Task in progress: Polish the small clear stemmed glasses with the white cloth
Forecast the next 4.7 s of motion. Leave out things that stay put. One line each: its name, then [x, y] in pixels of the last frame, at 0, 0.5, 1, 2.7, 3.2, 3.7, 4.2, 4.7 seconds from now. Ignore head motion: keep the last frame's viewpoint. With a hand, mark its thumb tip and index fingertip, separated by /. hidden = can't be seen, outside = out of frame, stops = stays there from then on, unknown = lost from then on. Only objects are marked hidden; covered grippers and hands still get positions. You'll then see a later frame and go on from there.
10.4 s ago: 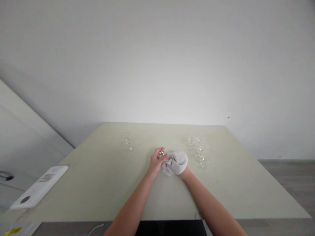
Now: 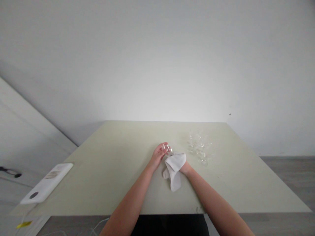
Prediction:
white cloth: [174, 168] [175, 167] [176, 166] hidden [170, 171] [170, 171] [170, 171] [170, 174]
left hand: [167, 150]/[168, 145] [167, 150]/[168, 145] [161, 147]/[166, 143] [183, 151]/[180, 150] [175, 149]/[176, 153] [175, 150]/[175, 153] [175, 148]/[175, 146] [194, 139]/[200, 137]

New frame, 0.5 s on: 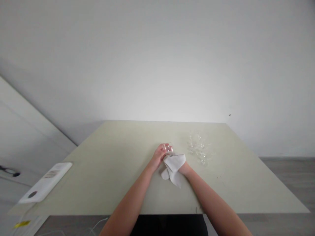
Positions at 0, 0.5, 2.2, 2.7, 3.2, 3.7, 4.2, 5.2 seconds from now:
white cloth: [175, 167] [175, 166] hidden [169, 171] [170, 171] [169, 171] [169, 174] [166, 170]
bunch of clear stemmed glasses: [195, 140] [195, 140] [195, 140] [195, 140] [195, 140] [195, 140] [197, 140] [130, 141]
left hand: [167, 150]/[168, 145] [161, 147]/[166, 143] [183, 152]/[180, 150] [175, 149]/[176, 153] [175, 150]/[175, 153] [175, 148]/[174, 147] [194, 139]/[200, 138] [128, 138]/[127, 137]

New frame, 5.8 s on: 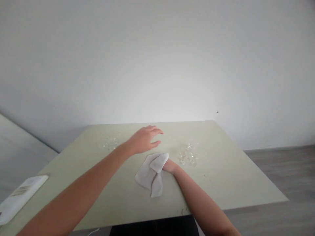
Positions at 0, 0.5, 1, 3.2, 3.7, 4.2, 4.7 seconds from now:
bunch of clear stemmed glasses: [188, 155] [189, 156] [152, 153] [98, 165] stops
left hand: [160, 141]/[163, 135] [188, 151]/[190, 153] [147, 153]/[148, 153] unknown

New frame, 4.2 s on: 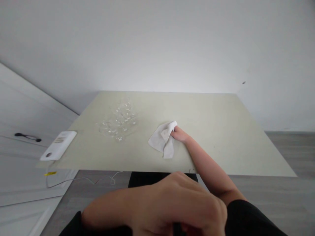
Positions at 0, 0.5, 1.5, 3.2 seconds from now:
white cloth: [164, 139] [163, 139] [174, 127] [171, 127]
small clear stemmed glass: hidden [117, 134] [118, 138] [165, 128]
left hand: outside [190, 210]/[179, 200] [126, 132]/[122, 132] [164, 127]/[163, 124]
right hand: [164, 133]/[163, 130] [164, 134]/[163, 132] [192, 122]/[168, 120] [165, 136]/[164, 124]

